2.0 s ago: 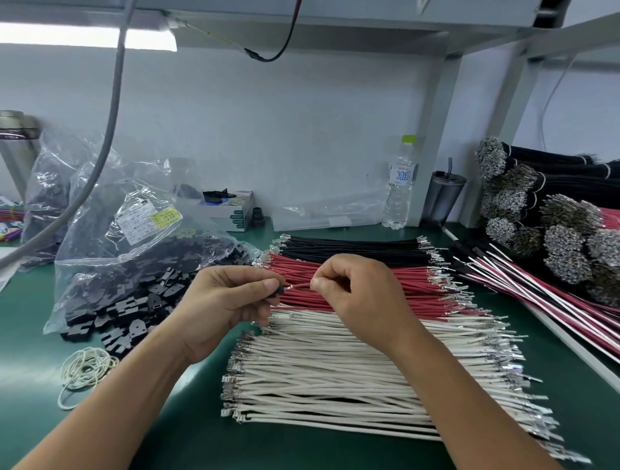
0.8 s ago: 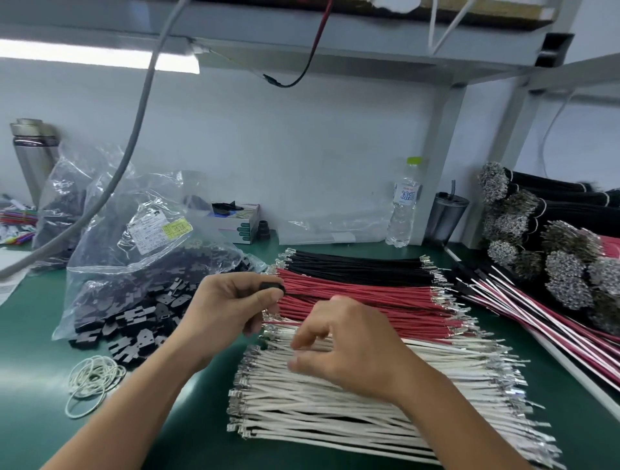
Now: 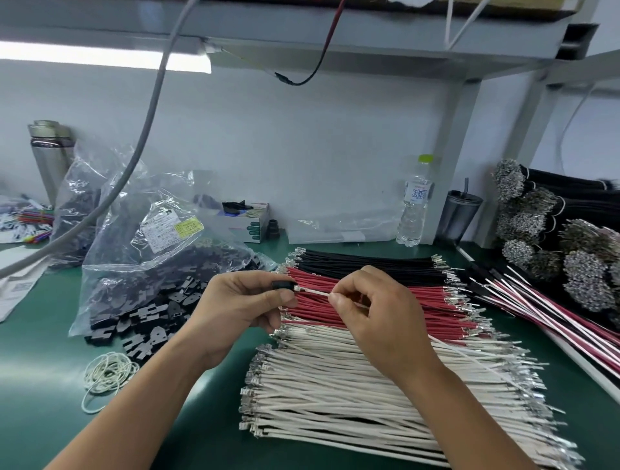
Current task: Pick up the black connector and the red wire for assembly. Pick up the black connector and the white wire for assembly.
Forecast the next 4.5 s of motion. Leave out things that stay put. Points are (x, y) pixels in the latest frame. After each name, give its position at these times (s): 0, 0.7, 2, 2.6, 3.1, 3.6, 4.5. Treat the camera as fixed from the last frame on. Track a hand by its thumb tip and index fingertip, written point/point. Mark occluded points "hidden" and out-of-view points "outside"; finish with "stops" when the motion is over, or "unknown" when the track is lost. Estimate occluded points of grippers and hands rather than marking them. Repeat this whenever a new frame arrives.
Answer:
black plastic connector: (283, 285) (287, 290) (288, 287) (497, 224) hidden hidden hidden
red wire: (315, 296) (319, 300) (314, 295) (549, 246) hidden hidden hidden
white wire: (356, 303) (438, 331) (430, 319) (555, 246) hidden hidden hidden
left hand: (290, 298)/(292, 285) (293, 303)/(296, 290) (288, 296)/(296, 288) (233, 278)/(242, 268) (251, 310)/(242, 304) (228, 304)/(232, 305) (268, 281)/(266, 267)
right hand: (332, 294)/(333, 302) (330, 299)/(334, 302) (326, 293)/(327, 287) (582, 253)/(564, 254) (455, 263)/(446, 260) (326, 266)/(325, 268) (340, 240)/(337, 241)

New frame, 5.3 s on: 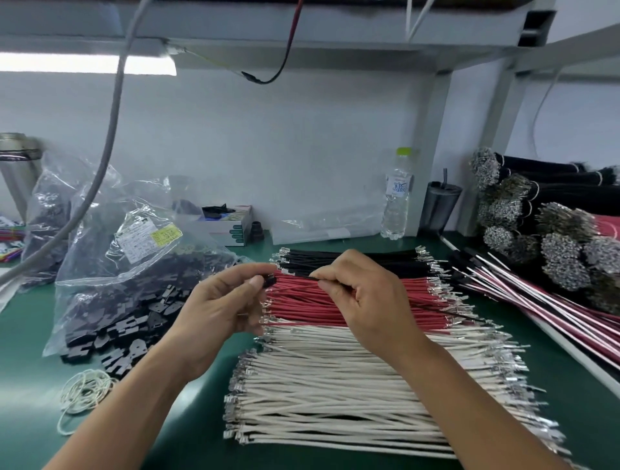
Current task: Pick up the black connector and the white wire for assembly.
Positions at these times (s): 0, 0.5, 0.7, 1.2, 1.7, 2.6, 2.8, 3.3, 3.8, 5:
black plastic connector: (268, 281) (270, 294) (269, 295) (268, 297) (273, 301) (241, 276) (241, 275) (246, 273) (269, 287) (274, 299)
black wire: (417, 301) (415, 303) (413, 304) (412, 306) (403, 313) (281, 269) (279, 266) (351, 240) (317, 269) hidden
red wire: hidden hidden hidden hidden hidden hidden hidden (298, 271) (300, 288) (417, 323)
left hand: (260, 284)/(275, 272) (279, 309)/(281, 291) (279, 309)/(282, 292) (280, 309)/(285, 296) (285, 312)/(289, 301) (254, 277)/(254, 267) (253, 274)/(254, 268) (242, 269)/(251, 262) (264, 286)/(281, 283) (284, 312)/(285, 296)
right hand: (321, 280)/(313, 276) (313, 291)/(310, 288) (310, 295)/(307, 291) (308, 296)/(303, 292) (300, 300)/(295, 297) (288, 295)/(285, 281) (291, 287)/(290, 284) (311, 271)/(301, 270) (309, 291)/(305, 288) (307, 297)/(308, 300)

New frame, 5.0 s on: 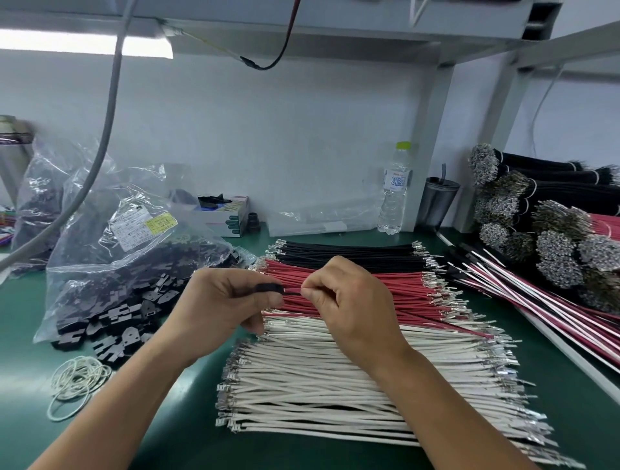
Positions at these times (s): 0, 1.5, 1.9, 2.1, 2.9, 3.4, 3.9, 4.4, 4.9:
black plastic connector: (269, 289) (262, 281) (263, 281) (263, 286) (267, 290) (270, 289) (272, 299) (267, 292) (259, 260)
black wire: hidden (326, 293) (441, 324) (446, 324) (441, 327) (435, 325) (432, 325) (420, 326) (324, 268)
red wire: (412, 315) (326, 298) (427, 321) (431, 323) (431, 326) (430, 328) (427, 329) (430, 337) (459, 310)
white wire: hidden (311, 250) (298, 290) (295, 291) (296, 294) (298, 293) (291, 303) (406, 324) (323, 265)
left hand: (278, 302)/(280, 286) (269, 292)/(273, 278) (270, 294)/(274, 281) (271, 299)/(276, 283) (282, 304)/(279, 291) (284, 303)/(281, 291) (290, 310)/(288, 299) (281, 306)/(283, 296) (248, 265)/(261, 258)
right hand: (302, 288)/(304, 291) (325, 253)/(323, 260) (307, 289)/(306, 296) (303, 291)/(304, 297) (304, 294)/(308, 300) (305, 292)/(313, 299) (295, 301)/(306, 307) (296, 296)/(307, 307) (335, 269)/(335, 270)

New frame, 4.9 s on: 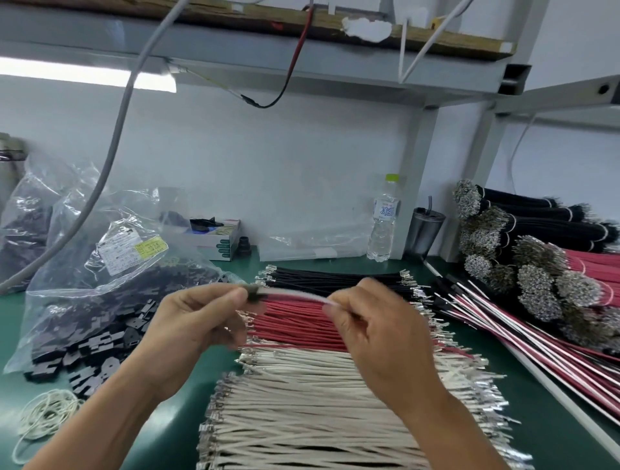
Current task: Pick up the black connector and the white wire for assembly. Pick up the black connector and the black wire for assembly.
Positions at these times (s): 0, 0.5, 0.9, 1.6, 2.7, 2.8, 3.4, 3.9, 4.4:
white wire: (315, 298) (500, 299) hidden hidden hidden hidden hidden hidden hidden
black wire: hidden hidden hidden (311, 227) (399, 327) (399, 328) (397, 332) (392, 329) (389, 338)
left hand: (240, 298)/(252, 289) (190, 307)/(199, 298) (212, 316)/(196, 316) (194, 314)/(200, 311) (265, 330)/(264, 309) (266, 332)/(265, 310) (265, 335)/(266, 317) (272, 335)/(272, 319) (271, 331)/(272, 311)
right hand: (326, 303)/(326, 303) (523, 315)/(526, 328) (360, 275)/(350, 274) (323, 226)/(314, 226) (304, 312)/(300, 309) (303, 313)/(300, 310) (301, 320)/(296, 315) (294, 321)/(289, 318) (288, 318)/(290, 318)

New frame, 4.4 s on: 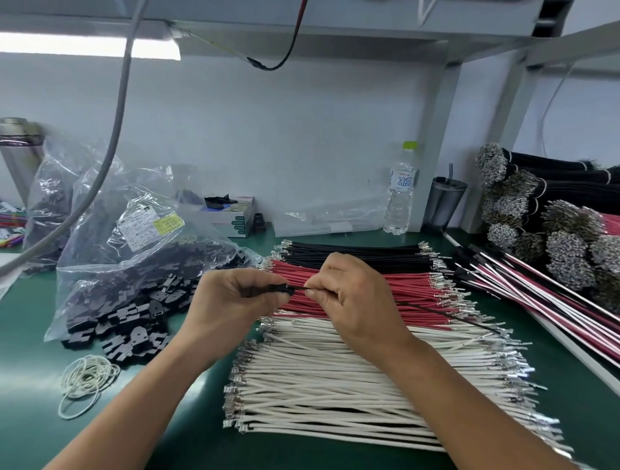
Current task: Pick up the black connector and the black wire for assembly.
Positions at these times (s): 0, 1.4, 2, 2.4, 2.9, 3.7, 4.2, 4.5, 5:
black plastic connector: (280, 289) (251, 253) (261, 267) (269, 275) (269, 281) (266, 282) (261, 277) stops
black wire: (407, 305) (338, 231) (416, 295) (290, 271) (416, 290) (413, 299) stops
red wire: hidden (289, 267) (293, 265) (296, 275) (416, 290) (294, 285) (288, 279) stops
left hand: (287, 300)/(287, 280) (246, 258)/(248, 250) (252, 268)/(263, 266) (261, 275)/(275, 272) (263, 277)/(278, 279) (259, 272)/(275, 276) (256, 268)/(273, 271) stops
right hand: (304, 288)/(305, 288) (300, 262)/(296, 262) (317, 273)/(300, 262) (309, 275)/(302, 274) (313, 272)/(307, 269) (307, 278)/(300, 275) stops

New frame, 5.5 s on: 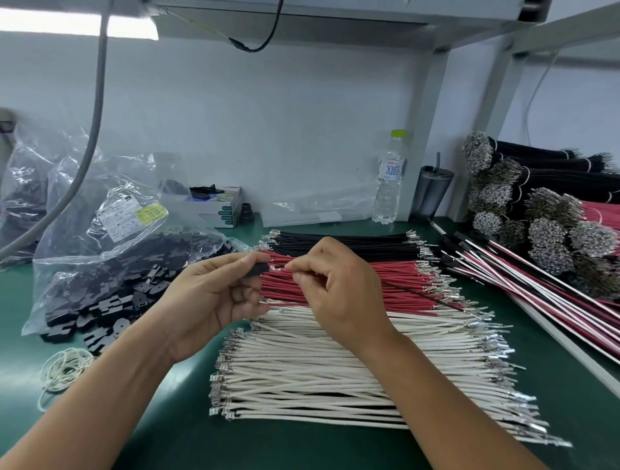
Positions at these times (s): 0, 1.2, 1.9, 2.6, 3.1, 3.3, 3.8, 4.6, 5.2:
black plastic connector: (258, 268) (264, 283) (257, 272) (252, 272) (251, 270) (256, 274) (259, 279) (260, 280) (418, 141)
black wire: (397, 287) (399, 296) (409, 288) hidden hidden hidden hidden hidden (469, 175)
red wire: (281, 268) (283, 285) (298, 282) (292, 278) (291, 278) (289, 280) (293, 283) (281, 286) (469, 172)
white wire: hidden hidden hidden (291, 272) (290, 275) (288, 281) (293, 286) (279, 282) (477, 180)
left hand: (255, 265)/(272, 262) (279, 294)/(284, 277) (274, 280)/(274, 267) (263, 285)/(265, 269) (262, 281)/(264, 264) (266, 286)/(269, 268) (268, 292)/(273, 275) (273, 295)/(280, 277) (224, 259)/(224, 246)
right hand: (294, 269)/(285, 265) (286, 284)/(281, 282) (282, 293)/(286, 281) (306, 267)/(307, 277) (306, 275)/(303, 284) (301, 281)/(301, 290) (306, 284)/(310, 293) (294, 272)/(299, 282) (498, 193)/(492, 193)

